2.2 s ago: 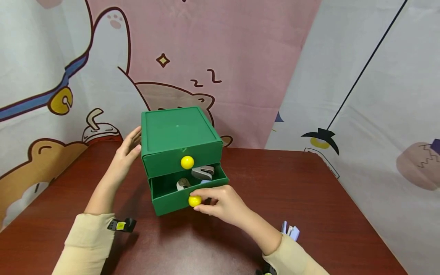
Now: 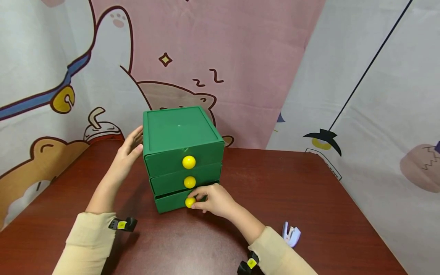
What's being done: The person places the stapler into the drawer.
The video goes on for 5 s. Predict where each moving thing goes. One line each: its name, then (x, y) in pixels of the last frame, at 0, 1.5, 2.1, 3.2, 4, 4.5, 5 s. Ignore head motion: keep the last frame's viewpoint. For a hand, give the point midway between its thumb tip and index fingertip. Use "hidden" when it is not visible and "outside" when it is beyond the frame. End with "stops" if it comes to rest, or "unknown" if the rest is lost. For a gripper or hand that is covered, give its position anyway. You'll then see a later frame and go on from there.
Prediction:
light blue mini stapler: (291, 235) (291, 235) (291, 235) (291, 235) (291, 235) (289, 234) (280, 230)
green drawer with yellow knob: (187, 199) (192, 212) stops
right hand: (194, 205) (205, 228) (237, 217) (286, 225) (292, 231) (293, 233) (287, 230)

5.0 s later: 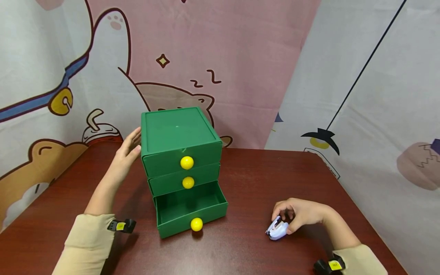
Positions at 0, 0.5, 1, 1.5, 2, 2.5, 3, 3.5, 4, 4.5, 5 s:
light blue mini stapler: (277, 228) (268, 215) (258, 196) (241, 189) (222, 190) (208, 193) (205, 195) (206, 204) stops
right hand: (285, 229) (277, 215) (266, 197) (249, 191) (230, 191) (215, 194) (210, 196) (210, 197) (202, 224) (199, 232) (196, 222)

